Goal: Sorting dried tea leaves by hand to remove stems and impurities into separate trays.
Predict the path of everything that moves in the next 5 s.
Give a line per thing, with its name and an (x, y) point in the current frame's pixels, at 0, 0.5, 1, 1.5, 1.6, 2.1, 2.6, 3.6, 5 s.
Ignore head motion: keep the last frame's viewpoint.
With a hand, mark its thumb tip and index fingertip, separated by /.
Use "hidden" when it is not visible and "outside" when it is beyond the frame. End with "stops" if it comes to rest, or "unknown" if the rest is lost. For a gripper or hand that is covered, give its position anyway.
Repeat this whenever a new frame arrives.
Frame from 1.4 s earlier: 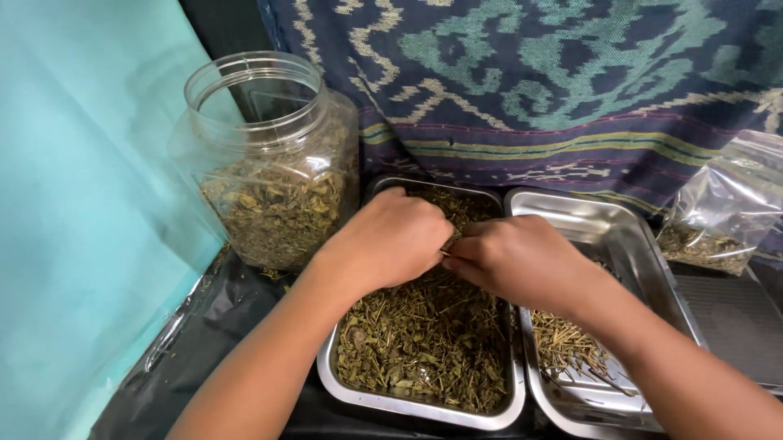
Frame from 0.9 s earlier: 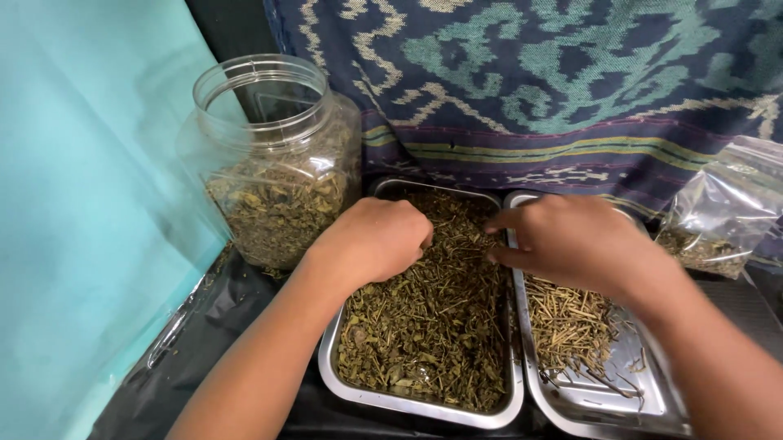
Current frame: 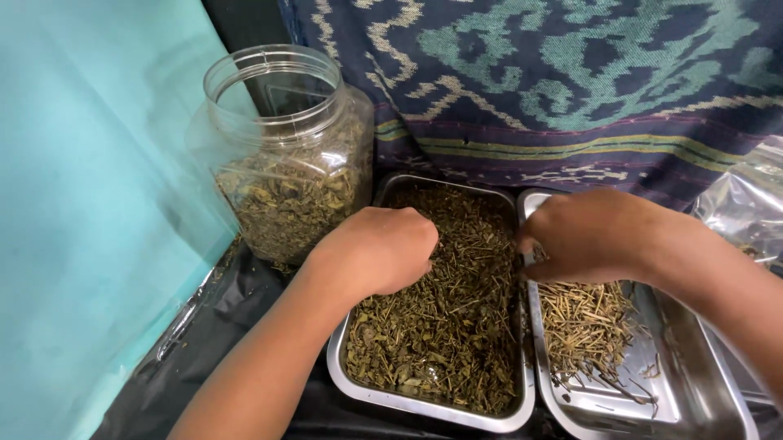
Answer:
left hand: (420, 252)/(408, 270) (422, 256)/(410, 265) (431, 262)/(412, 268) (439, 278)/(397, 271) (440, 276)/(399, 270) (446, 275)/(410, 266) (444, 254)/(413, 263) (437, 242)/(421, 241) (431, 233)/(418, 242)
right hand: (521, 270)/(535, 256) (502, 292)/(521, 280) (506, 321)/(519, 314) (527, 325)/(533, 326) (571, 320)/(564, 308) (481, 345)/(500, 264) (457, 229)/(461, 205) (468, 227)/(462, 232) (457, 232)/(445, 234)

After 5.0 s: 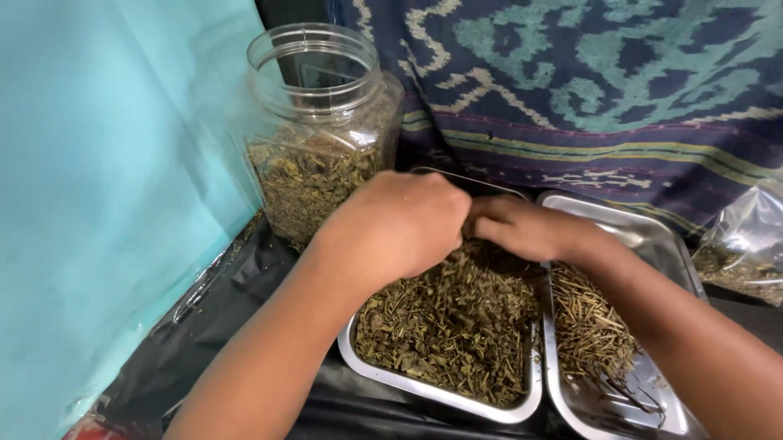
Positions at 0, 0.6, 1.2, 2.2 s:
left hand: (450, 221)/(435, 230) (410, 241)/(413, 260) (401, 238)/(398, 261) (493, 248)/(467, 262)
right hand: (473, 227)/(460, 229) (487, 288)/(474, 267) (497, 294)/(490, 287) (530, 313)/(542, 265)

